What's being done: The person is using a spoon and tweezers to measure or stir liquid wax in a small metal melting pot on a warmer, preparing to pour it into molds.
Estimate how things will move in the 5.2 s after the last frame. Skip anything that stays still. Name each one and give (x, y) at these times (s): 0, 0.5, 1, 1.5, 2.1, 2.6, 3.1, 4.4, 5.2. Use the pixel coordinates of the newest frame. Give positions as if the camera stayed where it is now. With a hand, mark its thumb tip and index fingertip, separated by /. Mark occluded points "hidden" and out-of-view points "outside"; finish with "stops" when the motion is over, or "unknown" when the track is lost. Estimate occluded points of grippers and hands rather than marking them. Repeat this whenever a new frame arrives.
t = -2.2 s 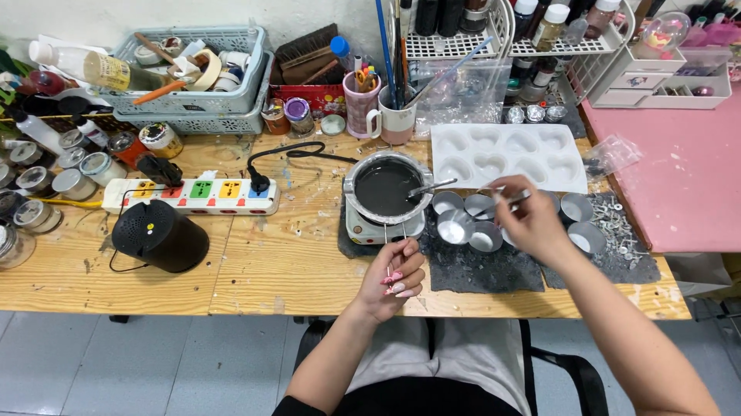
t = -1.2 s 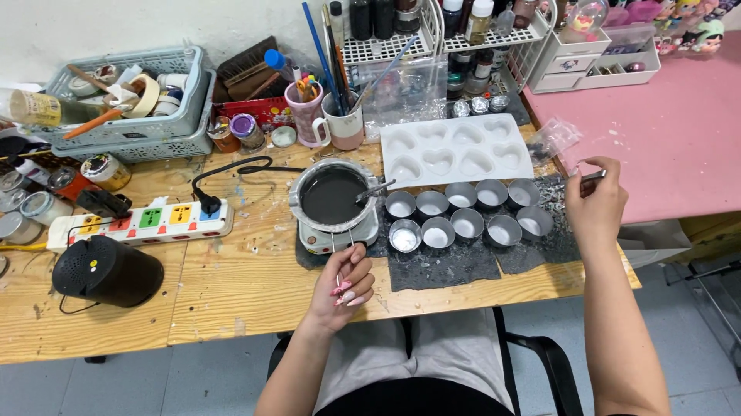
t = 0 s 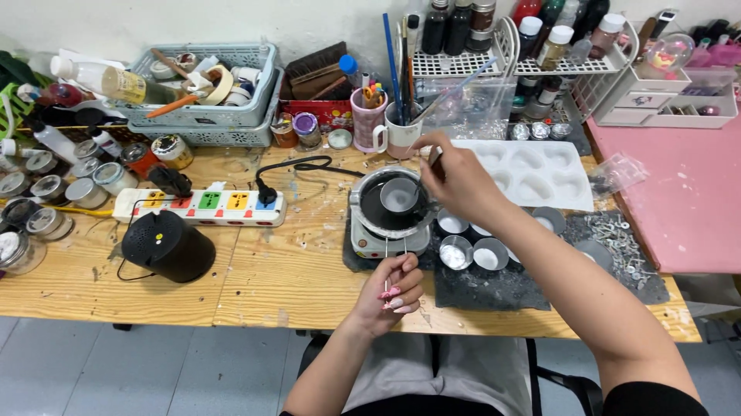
metal tweezers: (428, 165) (513, 171) (528, 242) (524, 245) (514, 240) stops
small round metal cup: (398, 194) (377, 201) (377, 201) (377, 201) (377, 201) (377, 201) (388, 191) (384, 197) (383, 199)
metal spoon: (433, 203) (433, 203) (433, 203) (433, 203) (431, 188) (434, 204) (426, 210) (408, 213) (436, 204)
right hand: (420, 164)/(418, 144) (507, 168)/(504, 151) (520, 236)/(528, 231) (515, 237)/(524, 226) (444, 188)/(439, 181) (453, 191)/(440, 199) (467, 192)/(455, 197) (422, 221)/(416, 214) (450, 194)/(443, 201)

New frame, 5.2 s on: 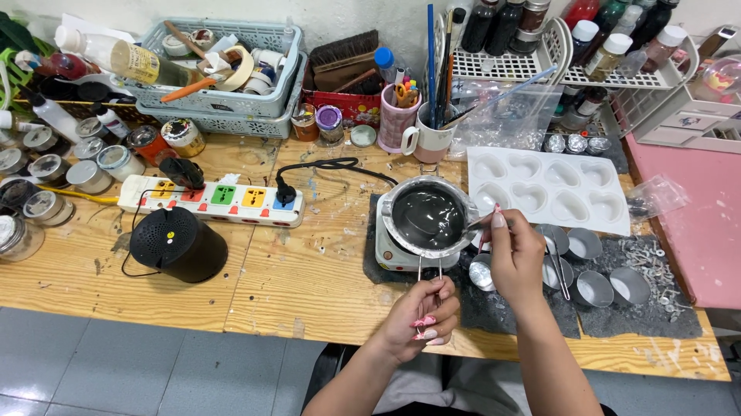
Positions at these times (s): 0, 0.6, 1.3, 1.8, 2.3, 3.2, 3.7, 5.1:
small round metal cup: (419, 215) (413, 226) (414, 208) (433, 218) (435, 227) (415, 229) stops
metal spoon: (477, 224) (471, 217) (472, 228) (473, 227) (472, 234) (457, 212) (457, 201) (460, 193)
left hand: (438, 278)/(440, 297) (438, 278)/(441, 297) (440, 278)/(441, 297) (439, 280)/(440, 298) (440, 280)/(441, 299) (436, 279)/(437, 297) (420, 276)/(414, 296) (420, 278)/(412, 298)
right hand: (496, 216)/(485, 222) (503, 216)/(490, 219) (496, 217)/(481, 224) (521, 228)/(508, 225) (487, 240)/(486, 240) (475, 223)/(464, 210) (510, 222)/(475, 207) (506, 214)/(484, 201)

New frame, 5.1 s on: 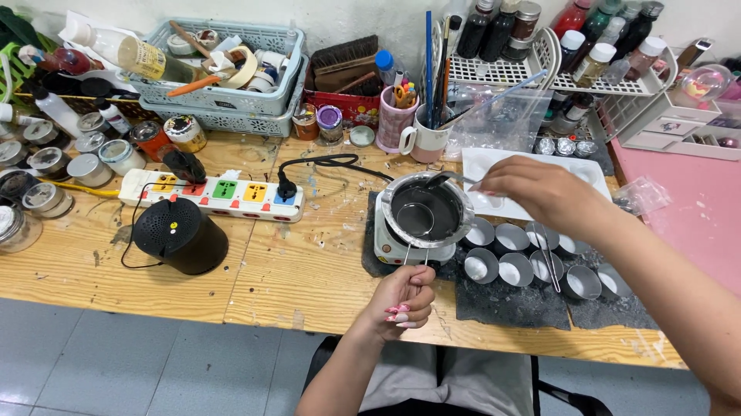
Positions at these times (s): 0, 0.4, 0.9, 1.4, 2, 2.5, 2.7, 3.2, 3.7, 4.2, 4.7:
small round metal cup: (415, 218) (415, 218) (415, 218) (417, 225) (443, 223) stops
metal spoon: (461, 179) (465, 212) (436, 183) (413, 196) (479, 168) (509, 178) (516, 193) (506, 259) (523, 247) (517, 250) (513, 259)
left hand: (420, 265)/(413, 283) (418, 265)/(408, 284) (426, 267)/(423, 285) (425, 266)/(420, 285) (408, 259)/(417, 272) (376, 235)/(374, 243) (373, 231)/(373, 243) (375, 234)/(377, 245) (379, 243)/(383, 255) (383, 255)/(395, 260) (383, 254)/(394, 257)
right hand: (503, 199)/(483, 187) (498, 219)/(477, 210) (435, 165)/(448, 166) (415, 192)/(414, 180) (504, 164)/(500, 155) (549, 178)/(544, 174) (561, 199)/(559, 196) (542, 275)/(546, 272) (551, 276)/(554, 276) (539, 281)/(547, 283) (536, 290)/(543, 295)

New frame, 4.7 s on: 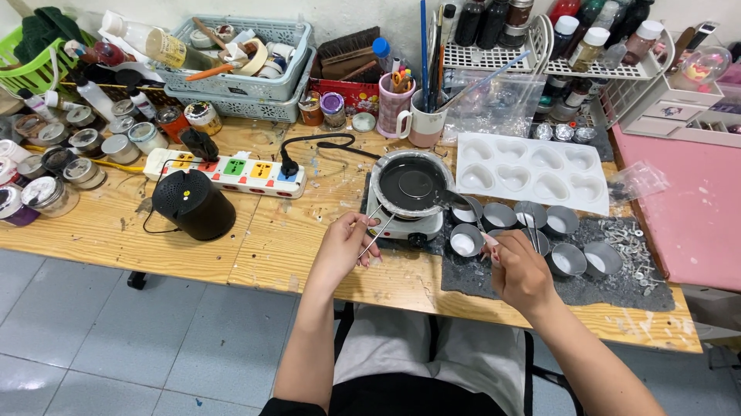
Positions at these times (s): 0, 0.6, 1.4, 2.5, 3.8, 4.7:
small round metal cup: (415, 183) (415, 183) (415, 183) (415, 183) (402, 180) (387, 177)
metal spoon: (474, 216) (468, 204) (461, 215) (446, 173) (424, 177) (409, 176)
left hand: (366, 219)/(377, 223) (365, 219)/(377, 223) (414, 252)/(423, 240) (461, 251)/(466, 247) (455, 238)/(464, 249) (435, 238)/(447, 253)
right hand: (494, 245)/(498, 248) (496, 233)/(496, 226) (490, 241)/(486, 235) (483, 196)/(472, 184) (448, 190)/(433, 175) (415, 176)/(420, 176)

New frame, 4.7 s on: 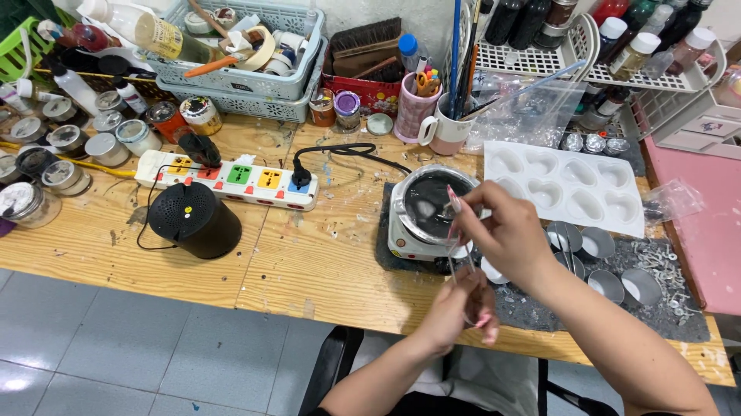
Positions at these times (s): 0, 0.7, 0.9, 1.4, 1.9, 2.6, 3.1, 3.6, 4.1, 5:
small round metal cup: (426, 209) (440, 224) (440, 225) (455, 231) (465, 213) (457, 224) (441, 215) (447, 213) (436, 222) (431, 221)
metal spoon: (450, 208) (476, 195) (471, 198) (451, 223) (475, 182) (480, 204) (485, 201) (487, 195) (493, 201) (486, 212)
left hand: (470, 270)/(482, 287) (368, 223)/(376, 223) (376, 217)/(382, 214) (378, 203)/(382, 200) (378, 205)/(384, 198) (385, 220)/(387, 217) (406, 256)/(408, 249) (428, 262)/(443, 267) (445, 286)/(457, 285) (456, 296)/(466, 291)
right hand: (459, 209)/(462, 208) (484, 195)/(482, 180) (473, 191)/(469, 178) (467, 230)/(461, 227) (490, 179)/(490, 169) (492, 204)/(494, 200) (529, 176)/(511, 190) (511, 194)/(506, 192) (526, 193)/(513, 197) (528, 210)/(510, 212)

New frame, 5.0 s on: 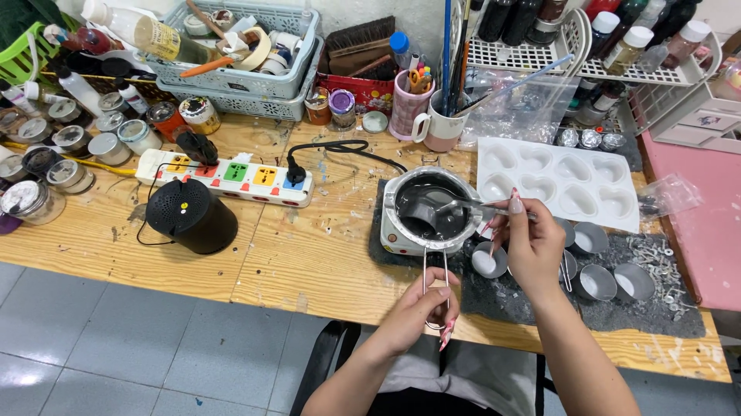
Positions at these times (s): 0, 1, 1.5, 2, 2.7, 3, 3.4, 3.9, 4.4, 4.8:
small round metal cup: (421, 215) (438, 211) (436, 210) (433, 214) (434, 212) (421, 215) (421, 215) (423, 220) stops
metal spoon: (475, 206) (479, 215) (475, 213) (482, 212) (476, 210) (475, 208) (490, 197) (473, 206) (474, 210) (476, 216)
left hand: (446, 289)/(456, 284) (447, 273)/(458, 290) stops
right hand: (516, 203)/(499, 206) (500, 215)/(497, 212) (490, 222)/(488, 216) (529, 199)/(511, 209) (499, 206)/(491, 209) (526, 193)/(508, 203) (528, 203)/(517, 204) (513, 192)/(500, 200) (515, 210)/(505, 212) (514, 225)/(508, 223)

